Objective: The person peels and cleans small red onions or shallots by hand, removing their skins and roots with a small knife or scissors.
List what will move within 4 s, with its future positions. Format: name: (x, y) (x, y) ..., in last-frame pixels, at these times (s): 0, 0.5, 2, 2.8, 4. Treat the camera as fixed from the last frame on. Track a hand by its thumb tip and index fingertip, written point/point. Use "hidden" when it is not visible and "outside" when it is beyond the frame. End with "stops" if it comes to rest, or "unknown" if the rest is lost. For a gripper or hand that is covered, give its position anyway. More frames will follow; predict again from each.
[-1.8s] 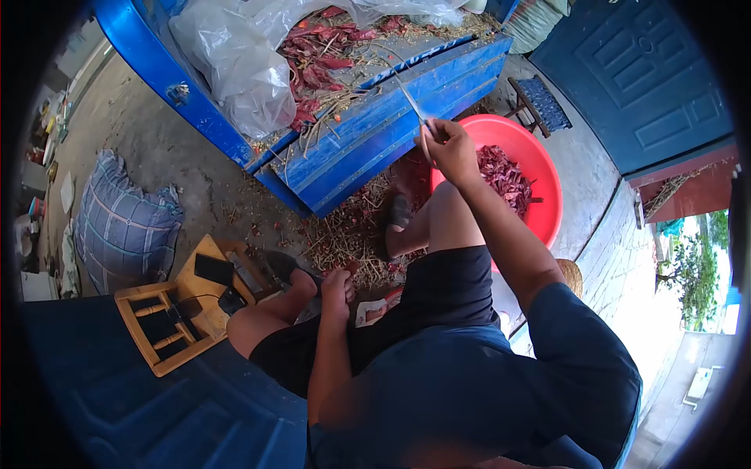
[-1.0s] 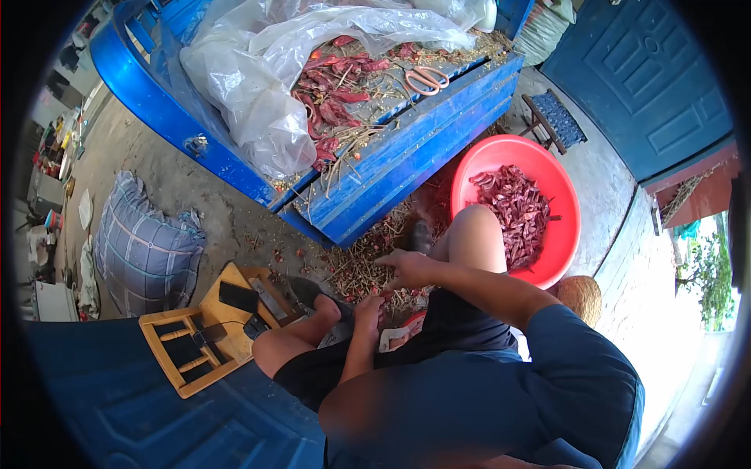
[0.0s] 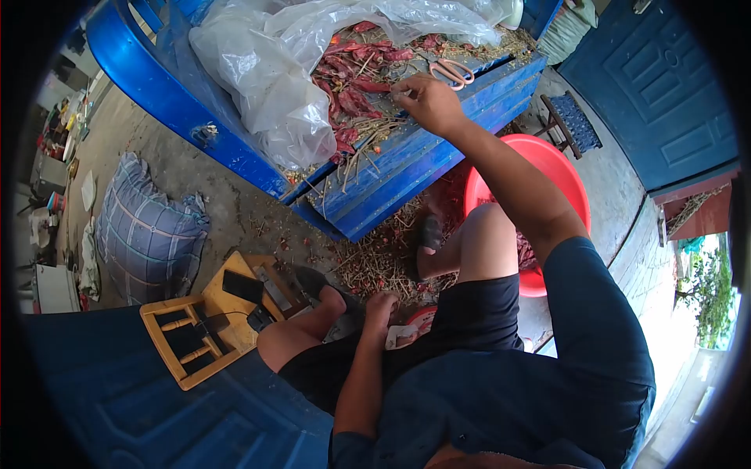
dried red chili pepper: (372, 86) (395, 74) (411, 50) (387, 319) (386, 317)
left hand: (395, 297)/(397, 297) (394, 296)/(396, 296) (392, 292)/(394, 292) (383, 302)/(386, 305) (378, 303)/(386, 306)
right hand: (400, 99)/(398, 91) (401, 73)/(399, 76) (421, 57)/(425, 50) (385, 315)/(386, 318) (385, 311)/(390, 307)

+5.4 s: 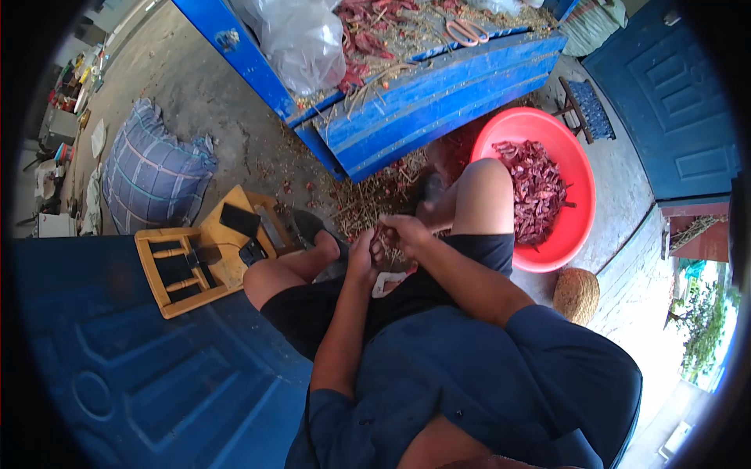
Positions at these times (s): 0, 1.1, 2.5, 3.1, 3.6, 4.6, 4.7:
dried red chili pepper: (379, 238) (374, 229) (364, 213) (352, 221) (365, 221) hidden hidden
left hand: (370, 229)/(376, 235) (368, 231)/(371, 233) (356, 220)/(359, 218) (351, 226)/(349, 231) (362, 225)/(367, 228) (357, 234)/(361, 235) (359, 231)/(363, 233)
right hand: (382, 217)/(382, 223) (379, 218)/(384, 226) (371, 195)/(380, 204) (389, 186)/(394, 191) (364, 211)/(365, 204) (359, 42)/(364, 34) (354, 43)/(358, 33)

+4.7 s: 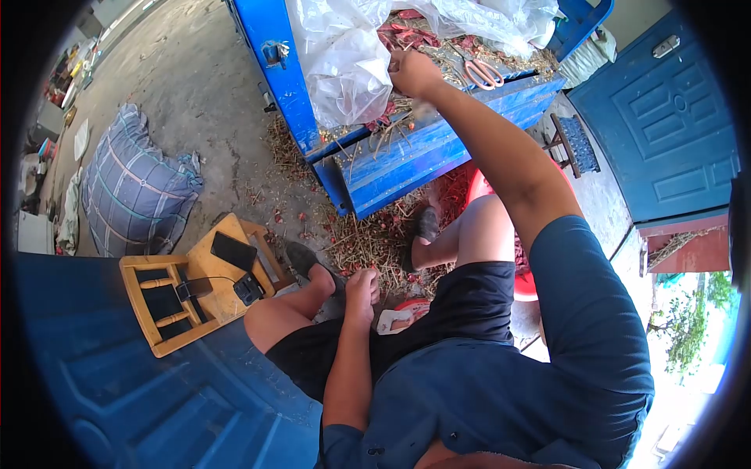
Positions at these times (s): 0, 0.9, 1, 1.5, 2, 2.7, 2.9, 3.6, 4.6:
dried red chili pepper: (392, 64) (379, 298) (374, 299) (376, 295) (381, 296) (388, 299) (392, 295) (390, 290) (397, 274)
left hand: (373, 273)/(377, 274) (372, 276)/(376, 277) (367, 278)/(372, 278) (369, 277)/(374, 277) (373, 285)/(384, 284) (383, 281)/(390, 285) (387, 281)/(392, 285) (387, 277)/(388, 282) (389, 272)/(391, 274)
right hand: (384, 77)/(386, 67) (386, 307)/(384, 300) (383, 306)/(381, 298) (377, 294)/(378, 289) (373, 305)/(374, 301) (389, 280)/(384, 282) (393, 276)/(387, 284) (395, 268)/(393, 274) (403, 257)/(397, 260)

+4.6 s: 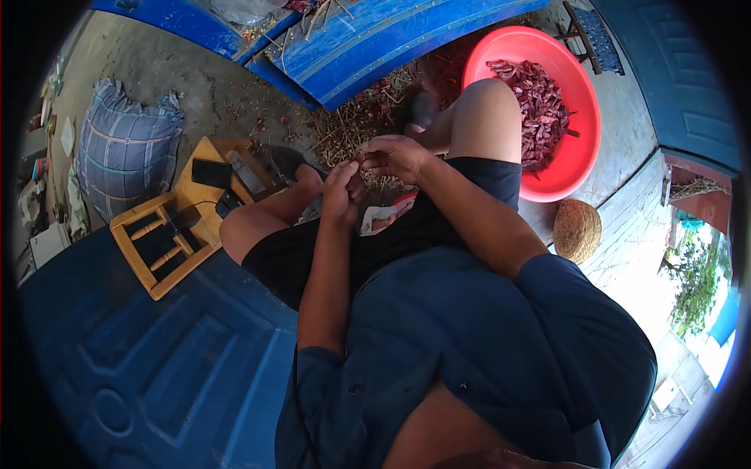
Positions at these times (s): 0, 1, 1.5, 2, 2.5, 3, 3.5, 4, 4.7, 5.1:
pink-handled scissors: outside outside outside (439, 82) (400, 180) (396, 178) (394, 173) (401, 171) outside outside
dried red chili pepper: (363, 166) (358, 170) (350, 175) (351, 159) (342, 169) (344, 169) (345, 180) (349, 168) stops
left hand: (353, 165)/(356, 167) (355, 171)/(361, 166) (349, 165)/(355, 159) (347, 162)/(354, 157) (337, 175)/(342, 168) (338, 174)/(345, 167) (343, 173)/(346, 170) stops
right hand: (366, 145)/(362, 150) (363, 158)/(361, 153) outside (425, 114)/(430, 110) (397, 214)/(404, 186) (396, 209)/(400, 186) (391, 195)/(403, 188) (399, 191)/(411, 184) outside outside

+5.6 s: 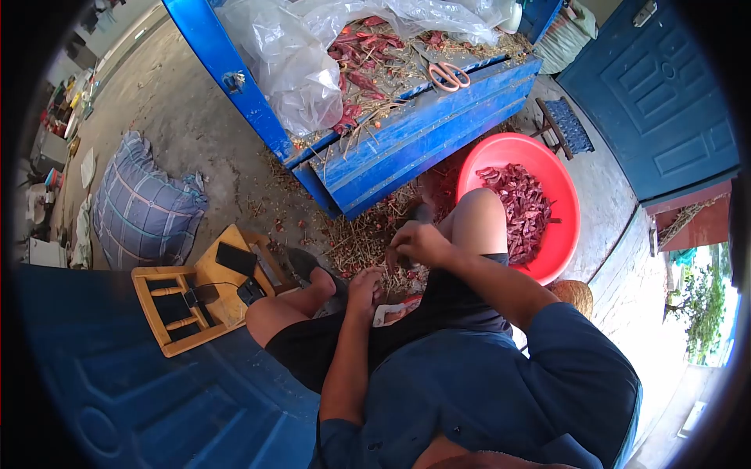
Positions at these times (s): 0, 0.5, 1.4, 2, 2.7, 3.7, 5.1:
dried red chili pepper: (363, 82) (363, 82) (385, 83) (393, 298) (365, 299) (367, 282) (369, 288)
left hand: (378, 273)/(380, 271) (387, 273)/(389, 272) (376, 273)/(377, 269) (374, 276)/(376, 276) (355, 274)/(361, 271) (359, 266)/(367, 264) (366, 288)/(372, 285)
right hand: (401, 250)/(397, 243) (452, 106)/(455, 103) (380, 74)/(382, 60) (393, 287)/(385, 280) (362, 298)/(360, 292) (369, 272)/(376, 270) (375, 292)/(369, 282)

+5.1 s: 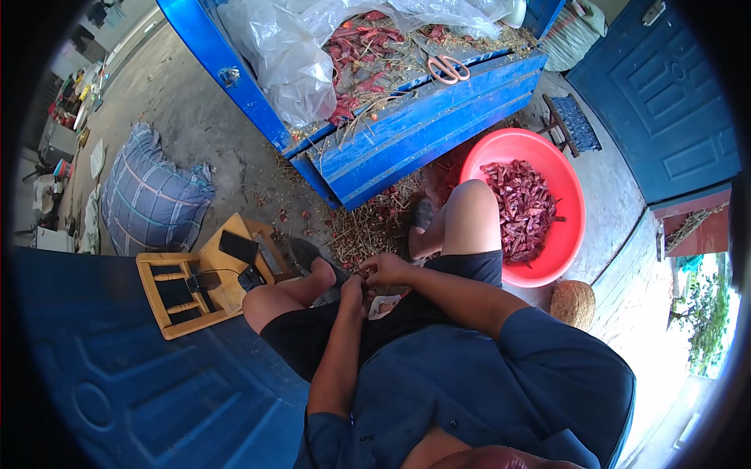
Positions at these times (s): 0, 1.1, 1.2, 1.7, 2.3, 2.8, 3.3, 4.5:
dried red chili pepper: (365, 278) (373, 254) (373, 251) (373, 254) (363, 256) (400, 208) hidden hidden
dried red chili pepper: (371, 84) (371, 84) (371, 84) (371, 84) (371, 84) (371, 84) (371, 84) (357, 288)
left hand: (361, 278)/(368, 275) (367, 255)/(370, 258) (367, 257)/(370, 258) (371, 257)/(374, 258) (359, 260)/(361, 260) (366, 262)/(371, 260) (376, 264)/(381, 263) (352, 266)/(357, 264)
right hand: (369, 282)/(364, 272) (374, 239)/(373, 246) (375, 240)/(373, 246) (373, 241)/(381, 239) (384, 234)/(387, 234) (416, 195)/(416, 186) (444, 121)/(445, 102) (361, 292)/(353, 286)

